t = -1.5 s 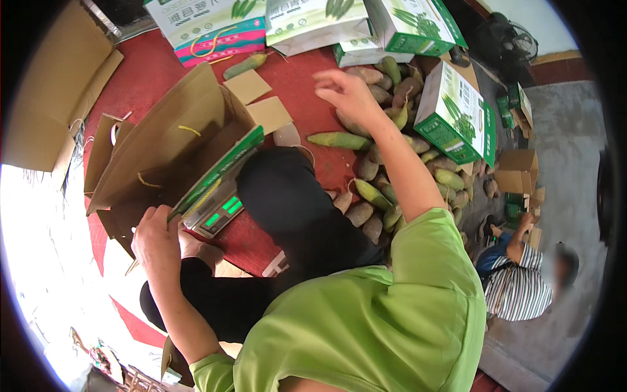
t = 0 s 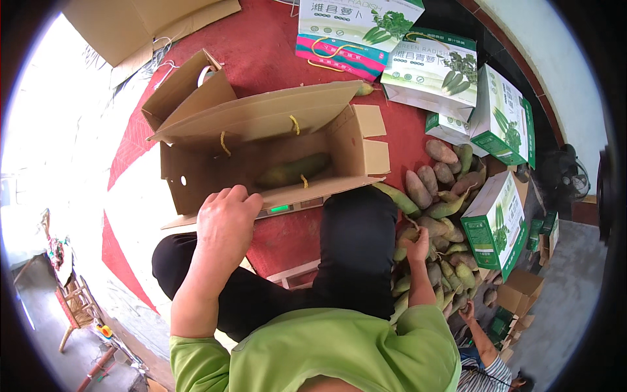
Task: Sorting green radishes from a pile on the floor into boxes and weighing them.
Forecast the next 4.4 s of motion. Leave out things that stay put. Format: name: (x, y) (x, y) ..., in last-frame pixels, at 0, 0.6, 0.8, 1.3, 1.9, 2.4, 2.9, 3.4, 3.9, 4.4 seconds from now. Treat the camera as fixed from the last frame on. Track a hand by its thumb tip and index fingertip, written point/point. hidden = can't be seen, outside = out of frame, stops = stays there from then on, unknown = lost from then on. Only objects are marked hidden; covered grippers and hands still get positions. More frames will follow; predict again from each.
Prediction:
green radish with a yellowish end: (406, 242) (448, 138) (331, 119) (295, 170) stops
brownish muddy radish: hidden hidden hidden hidden hidden hidden hidden (417, 210) (354, 120) hidden
left hand: (248, 212)/(250, 208) (248, 209)/(251, 206) (249, 205)/(249, 203) (244, 200)/(242, 198) (246, 194)/(240, 191) (249, 205)/(247, 200) (247, 218)/(248, 213) (252, 216)/(253, 210) (259, 218)/(260, 212) (258, 215)/(261, 210)
right hand: (408, 239)/(417, 229) (473, 168)/(507, 130) (339, 143)/(333, 92) (302, 119)/(290, 94) (379, 226)/(380, 217) (371, 250)/(376, 248) (370, 251)/(377, 249) (430, 222)/(444, 211) (379, 137)/(390, 98) (269, 150)/(267, 129)

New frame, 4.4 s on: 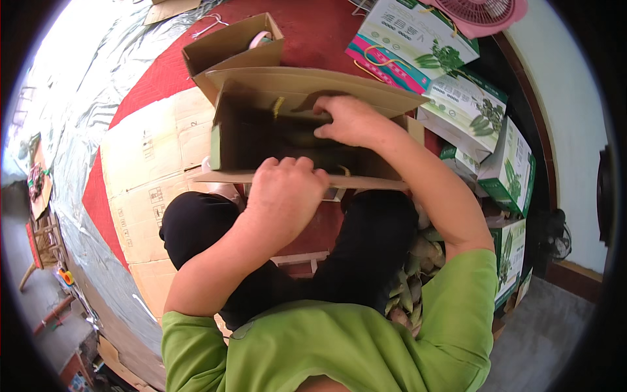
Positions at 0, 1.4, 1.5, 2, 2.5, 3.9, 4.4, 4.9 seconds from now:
long green radish: hidden (394, 271) (395, 272) (415, 250) (481, 167) (356, 149) stops
muddy green radish with a root tail: hidden hidden hidden hidden hidden (396, 286) (395, 287) (479, 206)
left hand: (303, 191)/(308, 187) (298, 176)/(299, 170) (298, 178)/(300, 171) (297, 194)/(301, 190) (297, 198)/(302, 195) (299, 177)/(306, 162) (309, 190)/(316, 182) (310, 202)/(315, 192)
right hand: (322, 131)/(322, 111) (387, 286)/(396, 279) (387, 288)/(396, 280) (424, 260)/(437, 250) (508, 207)/(526, 190) (394, 286)/(387, 288) (402, 284)/(398, 281) (467, 210)/(483, 201)

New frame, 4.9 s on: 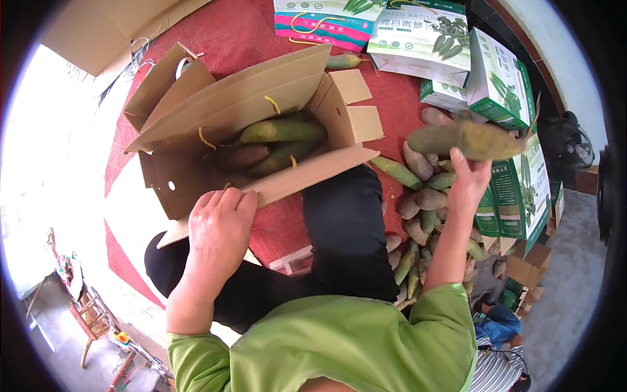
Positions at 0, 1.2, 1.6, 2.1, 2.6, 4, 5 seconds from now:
slender green radish: (405, 265) (405, 265) (405, 265) (413, 263) (411, 244) (252, 151) (252, 151)
left hand: (248, 210)/(248, 199) (218, 174)/(222, 151) (214, 170)/(219, 149) (232, 183)/(233, 161) (231, 189)/(230, 170) (209, 180)/(208, 169) (206, 168)/(207, 156)
right hand: (452, 151)/(470, 133) (402, 272)/(402, 273) (390, 280)/(395, 282) (386, 274)/(396, 277) (393, 257)/(406, 251) (387, 129)/(386, 98) (426, 284)/(429, 277)

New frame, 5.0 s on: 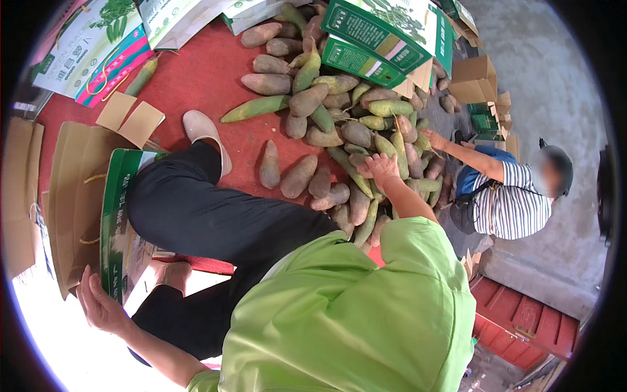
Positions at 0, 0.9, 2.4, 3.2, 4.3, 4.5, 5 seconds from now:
plump reddish-brown radish: (375, 169) (211, 41) (119, 171) stops
left hand: (88, 274)/(85, 265) (92, 287)/(84, 288) (76, 294)/(74, 294) (78, 295)/(74, 288) (103, 278)/(94, 274) (117, 278)/(103, 272) (114, 269)/(107, 271)
right hand: (374, 172)/(372, 164) (194, 77)/(174, 23) (93, 71)/(97, 62) (129, 41)/(134, 34) (123, 72)/(131, 60) (86, 118)/(81, 100) (68, 138)/(66, 133)

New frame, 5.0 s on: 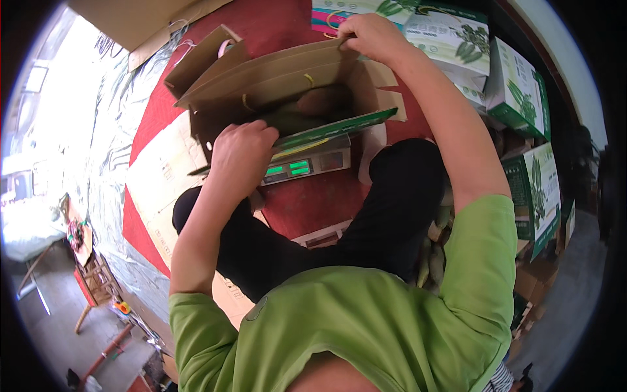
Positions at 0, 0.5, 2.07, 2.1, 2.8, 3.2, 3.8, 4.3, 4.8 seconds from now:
open green and white cardboard gift box: (289, 103) (244, 108) (220, 326) (220, 326) hidden hidden hidden hidden hidden
green and white radish gift box: (534, 196) (534, 196) (534, 196) (534, 196) (534, 196) (535, 190) (549, 199) (549, 144) (531, 84)
left hand: (270, 151)/(264, 145) (198, 156)/(188, 156) (171, 336)/(170, 333) (168, 330)/(167, 326) (216, 165)/(218, 157) (287, 157)/(291, 151) (281, 159)/(286, 154) (273, 159)/(277, 154) (266, 154)/(269, 150)
right hand: (344, 43)/(344, 37) (268, 18)/(265, 17) (154, 214)/(155, 206) (158, 192)/(158, 183) (518, 223)/(514, 221) (536, 242)/(527, 238) (563, 235)/(565, 233) (586, 194)/(585, 193) (524, 176)/(523, 176)

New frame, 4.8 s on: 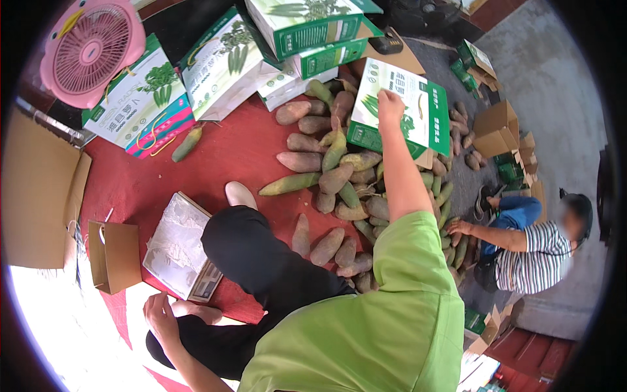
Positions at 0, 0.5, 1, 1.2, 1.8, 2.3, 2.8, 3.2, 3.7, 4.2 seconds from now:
green and white gift box with yellow handle: (400, 110) (400, 110) (400, 110) (400, 110) (406, 133) (341, 137) (153, 159) (140, 248) (131, 248) (144, 258)
left hand: (164, 298)/(165, 294) (167, 296)/(167, 292) (168, 300)/(168, 294) (168, 300)/(168, 295) (167, 299)/(167, 295) (156, 280)/(153, 274) (138, 285)/(100, 270) (127, 315)/(117, 309) (132, 310)/(129, 306) (143, 304)/(136, 294)
right hand: (383, 92)/(385, 91) (434, 148)/(429, 151) (421, 147)/(407, 152) (422, 144)/(407, 149) (460, 127)/(451, 131) (401, 83)/(407, 94) (152, 102)/(177, 111) (127, 184)/(142, 186) (148, 186)/(160, 182) (228, 157)/(232, 157)

